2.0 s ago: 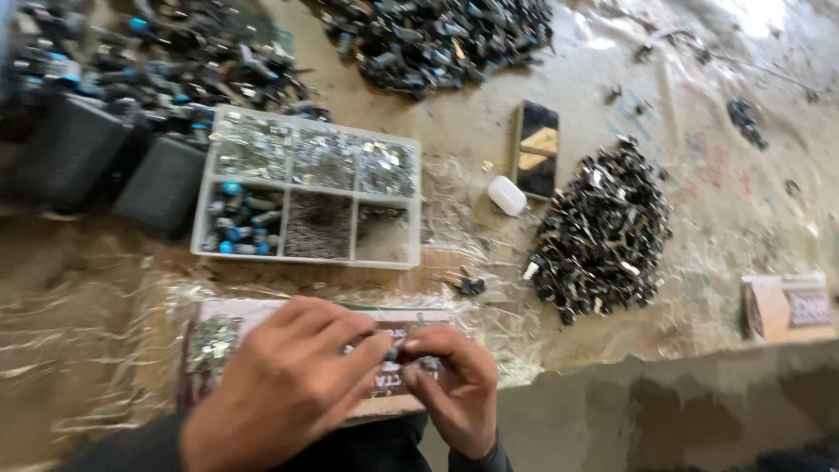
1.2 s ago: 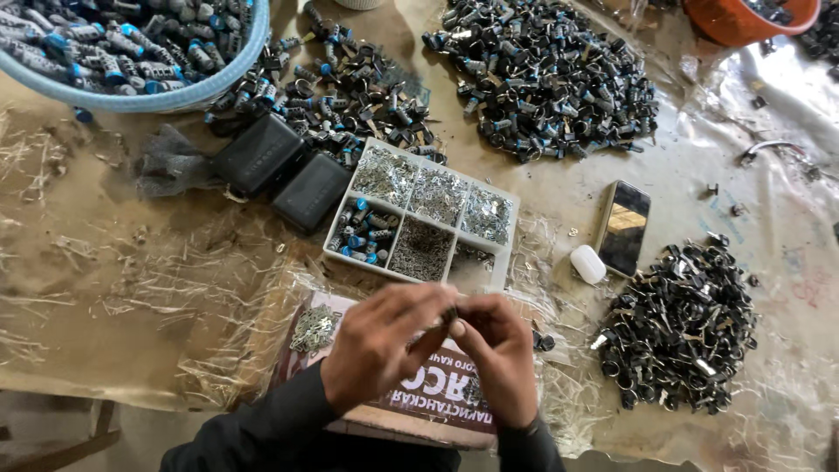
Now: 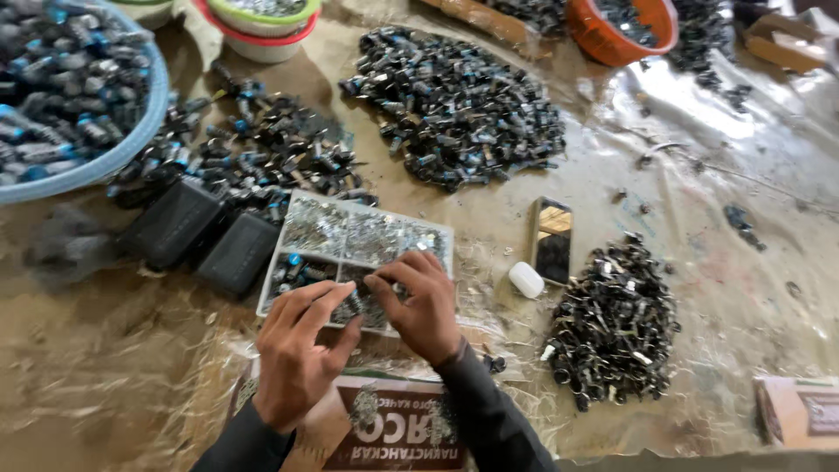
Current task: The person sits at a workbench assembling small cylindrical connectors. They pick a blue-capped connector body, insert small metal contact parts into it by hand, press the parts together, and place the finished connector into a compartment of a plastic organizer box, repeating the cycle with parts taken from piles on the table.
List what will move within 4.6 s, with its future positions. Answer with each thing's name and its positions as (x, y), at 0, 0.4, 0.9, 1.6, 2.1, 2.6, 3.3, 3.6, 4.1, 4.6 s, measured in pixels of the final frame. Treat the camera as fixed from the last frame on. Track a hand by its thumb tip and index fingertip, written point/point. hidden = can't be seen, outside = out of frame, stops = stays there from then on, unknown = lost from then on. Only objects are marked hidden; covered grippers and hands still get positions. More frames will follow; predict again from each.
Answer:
right hand: (373, 282)/(380, 279) (373, 295)/(369, 304) (373, 298)/(371, 304) (376, 297)/(372, 299) (375, 302)/(379, 294) (369, 307)/(363, 288) (370, 280)/(376, 279) (363, 286)/(365, 278) (367, 302)/(364, 299) (363, 306)/(364, 298)

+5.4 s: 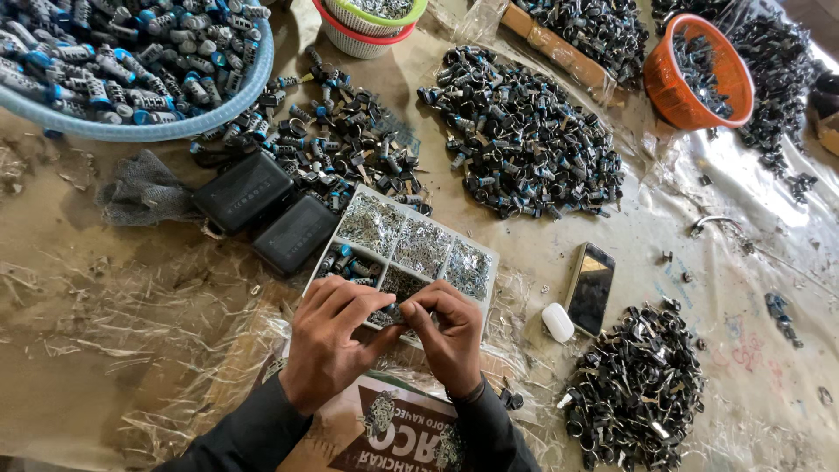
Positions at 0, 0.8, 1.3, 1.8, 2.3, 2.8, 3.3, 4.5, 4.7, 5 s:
right hand: (406, 305)/(405, 309) (414, 309)/(412, 303) (414, 309)/(419, 297) (413, 310)/(424, 300) (429, 292)/(437, 287) (419, 289)/(426, 284) (407, 315)/(409, 305) (404, 319)/(405, 316) stops

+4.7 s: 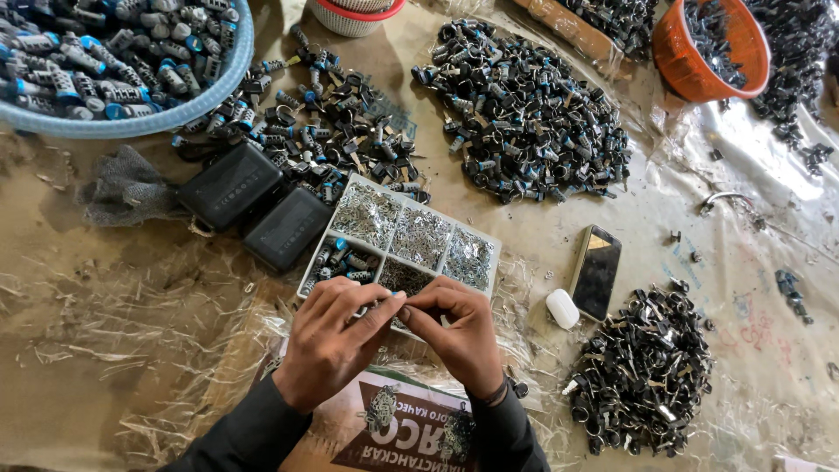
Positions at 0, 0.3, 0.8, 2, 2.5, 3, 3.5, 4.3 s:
blue-capped grey slotted cylinder: (395, 307) (392, 308) (387, 306) (380, 334) outside outside outside outside
left hand: (386, 325)/(399, 292) (385, 324)/(398, 292) (387, 317)/(385, 289) (383, 354)/(372, 314) outside outside/(373, 456) outside outside
right hand: (403, 313)/(403, 307) (398, 313)/(401, 307) (400, 316)/(400, 308) (419, 378)/(424, 340) outside outside outside outside

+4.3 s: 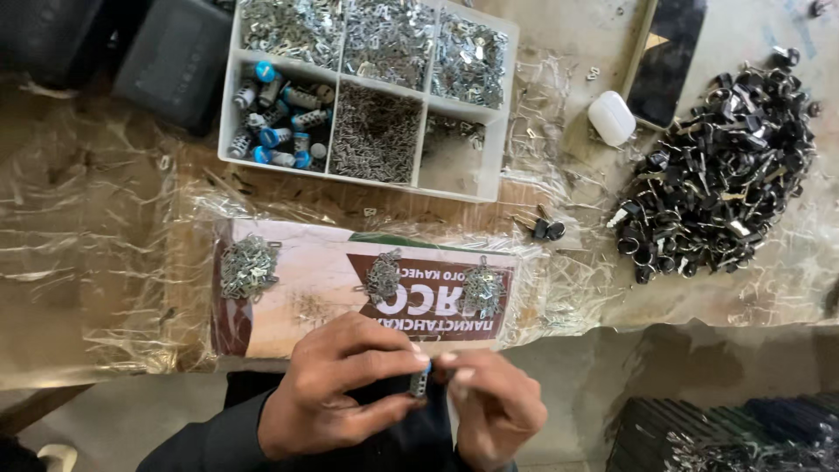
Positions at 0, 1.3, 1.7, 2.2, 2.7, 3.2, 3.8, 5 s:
blue-capped grey slotted cylinder: (419, 379) (332, 342) (349, 344) (389, 356) (397, 351) (399, 351) (408, 360) (379, 339)
left hand: (410, 399)/(418, 359) (336, 362)/(323, 324) (352, 360)/(343, 323) (385, 375)/(387, 338) (388, 370)/(394, 328) (392, 366)/(402, 330) (398, 380)/(408, 342) (379, 362)/(369, 319)
right hand: (451, 379)/(462, 371) (375, 358)/(402, 318) (410, 370)/(410, 352) (405, 345)/(414, 335) (414, 354)/(431, 349) (411, 349)/(419, 340) (419, 371)/(425, 346) (405, 369)/(451, 324)

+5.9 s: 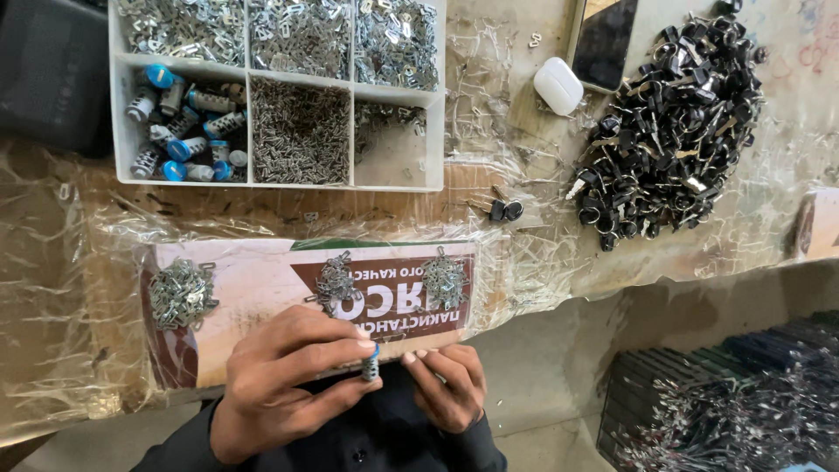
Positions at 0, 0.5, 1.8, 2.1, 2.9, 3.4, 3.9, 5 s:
blue-capped grey slotted cylinder: (371, 363) (382, 370) (377, 372) (383, 373) (357, 354) (322, 351) (375, 371) (350, 359)
left hand: (371, 381)/(364, 343) (380, 390)/(380, 352) (375, 395)/(377, 355) (381, 394)/(382, 354) (358, 374)/(351, 335) (326, 370)/(307, 333) (372, 391)/(369, 353) (353, 382)/(342, 342)
right hand: (416, 365)/(413, 355) (431, 363)/(431, 353) (402, 356)/(436, 319) (405, 375)/(408, 364) (397, 347)/(411, 338) (352, 373)/(345, 358) (422, 349)/(429, 345) (394, 360)/(442, 316)

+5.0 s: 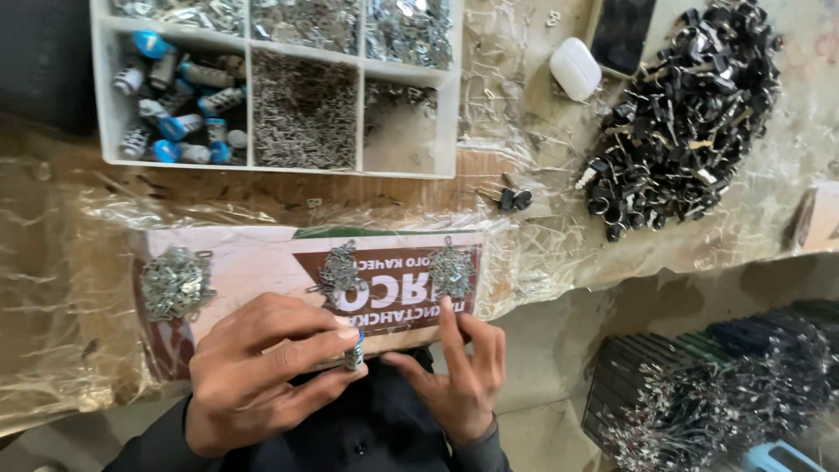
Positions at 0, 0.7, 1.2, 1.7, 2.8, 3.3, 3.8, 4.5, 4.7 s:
blue-capped grey slotted cylinder: (354, 350) (387, 365) (387, 365) (391, 354) (320, 370) (354, 379) (371, 377) (398, 355) (382, 348)
left hand: (356, 372)/(346, 333) (383, 386)/(386, 349) (374, 383)/(385, 346) (376, 369)/(387, 342) (322, 390)/(305, 350) (355, 404)/(344, 356) (365, 403)/(355, 360) (381, 374)/(390, 347) (357, 353)/(372, 335)
right hand: (395, 348)/(445, 305) (426, 366)/(443, 363) (400, 361)/(410, 365) (408, 357)/(413, 354) (360, 369)/(367, 362) (407, 335)/(416, 324) (401, 376)/(398, 372) (396, 368)/(405, 337) (490, 250)/(512, 231)

